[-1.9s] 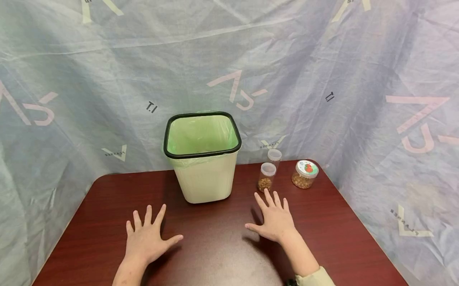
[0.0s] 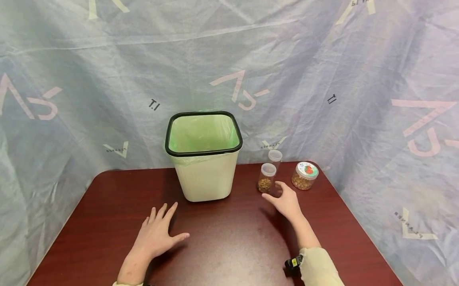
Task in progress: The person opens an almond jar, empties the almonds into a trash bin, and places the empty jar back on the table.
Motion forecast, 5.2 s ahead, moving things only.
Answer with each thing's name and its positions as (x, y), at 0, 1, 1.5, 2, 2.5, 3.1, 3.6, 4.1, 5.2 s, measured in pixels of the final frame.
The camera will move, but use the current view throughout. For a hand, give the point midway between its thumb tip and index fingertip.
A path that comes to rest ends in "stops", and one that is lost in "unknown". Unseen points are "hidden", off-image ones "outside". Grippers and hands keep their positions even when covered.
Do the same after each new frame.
tall clear plastic almond jar: (266, 180) (266, 180) (266, 179) (266, 178) (266, 180) (263, 178) (258, 181) (250, 186) (229, 201)
translucent round jar lid: (269, 168) (269, 169) (269, 169) (268, 169) (268, 170) (265, 168) (258, 170) (248, 177) (219, 195)
left hand: (183, 218) (207, 211) (210, 212) (212, 214) (209, 216) (207, 219) (206, 216) (204, 213) (206, 202)
right hand: (270, 188) (269, 182) (266, 181) (264, 181) (264, 182) (259, 181) (255, 184) (249, 190) (230, 203)

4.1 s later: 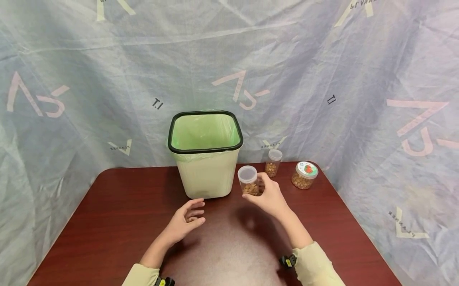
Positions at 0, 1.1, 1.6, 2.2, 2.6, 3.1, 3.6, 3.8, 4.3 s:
tall clear plastic almond jar: (250, 184) (228, 197) (225, 202) (220, 203) (217, 206) (216, 208) (218, 211) stops
translucent round jar lid: (247, 174) (219, 192) (214, 199) (208, 201) (203, 205) (199, 207) (199, 211) stops
left hand: (204, 209) (206, 198) (212, 200) (213, 202) (209, 206) (204, 209) (204, 212) stops
right hand: (248, 188) (230, 199) (227, 204) (222, 204) (220, 206) (222, 210) (224, 213) stops

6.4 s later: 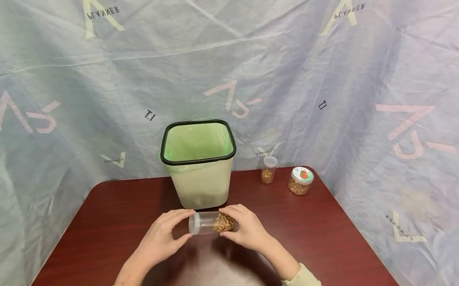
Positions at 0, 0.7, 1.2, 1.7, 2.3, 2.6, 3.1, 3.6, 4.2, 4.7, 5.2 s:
tall clear plastic almond jar: (213, 222) (215, 227) (215, 227) (214, 227) (213, 229) (213, 229) (213, 230) stops
translucent round jar lid: (194, 224) (196, 228) (196, 228) (196, 228) (195, 230) (194, 231) (192, 231) (194, 231) (192, 233) stops
left hand: (193, 224) (195, 231) (192, 230) (194, 231) (195, 232) (194, 231) (191, 229) (192, 231) (192, 235) (189, 238) (188, 235)

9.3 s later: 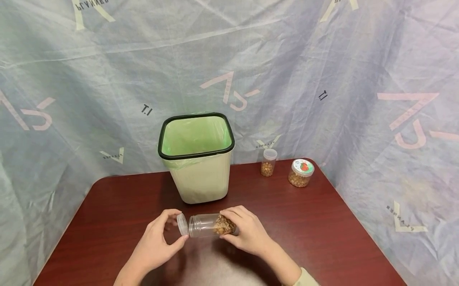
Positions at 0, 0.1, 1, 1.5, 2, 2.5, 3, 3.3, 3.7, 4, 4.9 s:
tall clear plastic almond jar: (212, 225) (213, 225) (218, 222) (218, 219) (220, 218) stops
translucent round jar lid: (183, 224) (181, 225) (170, 216) (160, 210) (153, 207) (150, 204) (145, 203) (142, 201) (139, 201) (138, 203) (138, 206)
left hand: (184, 226) (182, 225) (173, 218) (161, 211) (154, 208) (150, 206) (145, 204) (142, 203) (140, 203) (139, 204) (139, 208)
right hand: (220, 226) (220, 226) (225, 224) (225, 221) stops

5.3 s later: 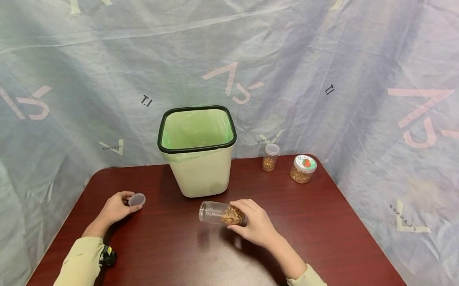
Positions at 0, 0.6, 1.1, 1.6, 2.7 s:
tall clear plastic almond jar: (222, 214) (222, 211) (228, 201) (231, 194) (242, 177)
left hand: (138, 201) (134, 188) (141, 158) (151, 130) (165, 123)
right hand: (229, 216) (230, 213) (236, 202) (239, 197) (250, 182)

